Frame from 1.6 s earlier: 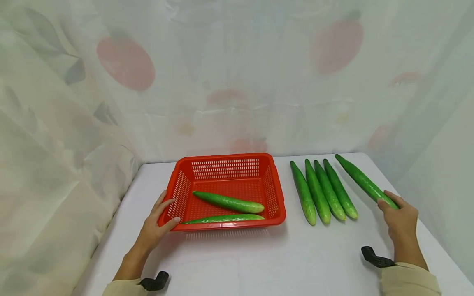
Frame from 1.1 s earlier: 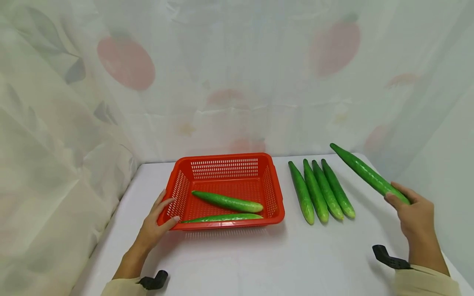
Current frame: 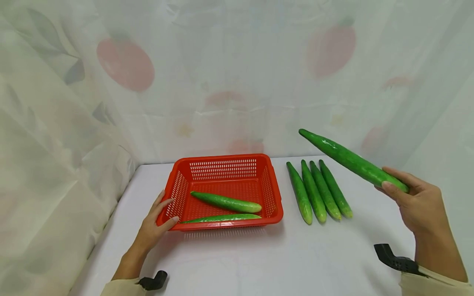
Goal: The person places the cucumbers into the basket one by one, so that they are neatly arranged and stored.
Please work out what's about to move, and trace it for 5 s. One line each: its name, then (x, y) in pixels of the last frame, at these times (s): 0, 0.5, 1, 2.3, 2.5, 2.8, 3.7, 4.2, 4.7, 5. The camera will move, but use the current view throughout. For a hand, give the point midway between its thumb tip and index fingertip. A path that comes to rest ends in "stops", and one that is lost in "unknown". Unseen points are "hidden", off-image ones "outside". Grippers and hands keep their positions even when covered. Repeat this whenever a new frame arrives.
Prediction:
green cucumber: (352, 161) (337, 162) (316, 164) (247, 182) (238, 186) (233, 192) (224, 204) stops
right hand: (379, 176) (370, 178) (352, 178) (272, 184) (262, 187) (252, 190) (234, 199) (235, 202) (236, 196) (239, 189)

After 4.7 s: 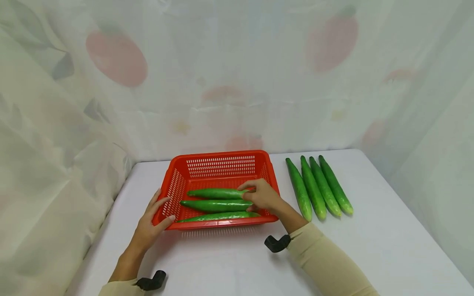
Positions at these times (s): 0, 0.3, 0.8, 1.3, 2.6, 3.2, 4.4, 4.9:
right hand: (234, 194) (236, 188) (255, 182) (285, 177) (341, 174) (345, 182) (340, 195) (347, 195)

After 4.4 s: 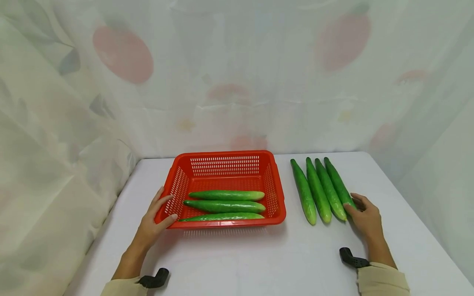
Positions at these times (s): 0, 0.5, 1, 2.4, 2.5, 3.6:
green cucumber: (341, 187) (343, 187) (348, 186) (322, 163) (317, 163) hidden
right hand: (346, 198) (354, 199) (361, 196) (353, 173) (347, 171) unknown

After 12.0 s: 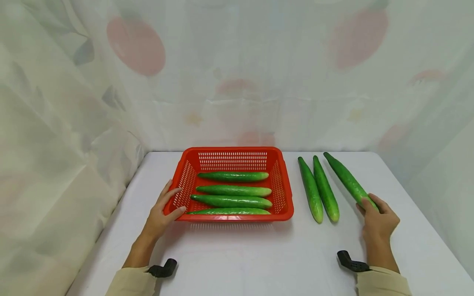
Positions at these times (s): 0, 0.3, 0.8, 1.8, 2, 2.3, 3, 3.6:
green cucumber: (351, 183) (351, 178) (349, 171) (337, 160) (330, 158) (316, 155) (282, 153) hidden
right hand: (362, 196) (364, 191) (366, 184) (361, 172) (355, 169) (341, 164) (306, 157) unknown

